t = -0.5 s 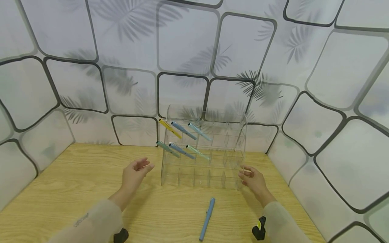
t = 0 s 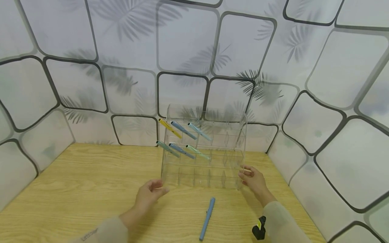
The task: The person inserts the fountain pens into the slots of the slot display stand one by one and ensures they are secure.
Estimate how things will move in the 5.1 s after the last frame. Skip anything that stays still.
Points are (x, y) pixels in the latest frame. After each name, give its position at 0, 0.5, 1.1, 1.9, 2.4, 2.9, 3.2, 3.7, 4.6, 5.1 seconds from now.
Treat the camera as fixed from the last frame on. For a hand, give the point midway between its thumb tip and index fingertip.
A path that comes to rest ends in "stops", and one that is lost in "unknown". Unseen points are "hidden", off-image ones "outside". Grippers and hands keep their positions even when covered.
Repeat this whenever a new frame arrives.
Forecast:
blue fountain pen: (207, 219) (207, 219) (207, 219) (207, 217) (205, 214) (200, 213) (198, 212) (192, 203) (169, 170) (159, 161)
left hand: (165, 185) (191, 197) (209, 203) (210, 213) (209, 210) (207, 208) (205, 204) (194, 196) (165, 162) (156, 155)

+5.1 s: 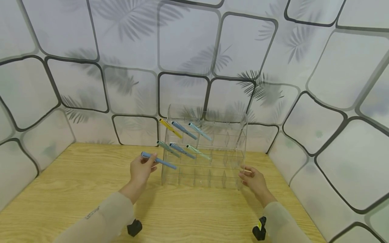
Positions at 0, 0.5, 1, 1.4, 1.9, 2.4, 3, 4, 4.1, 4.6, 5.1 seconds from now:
blue fountain pen: (159, 161) (162, 165) (165, 170) stops
left hand: (156, 155) (160, 160) (164, 164) (165, 166) (163, 166) (159, 164) stops

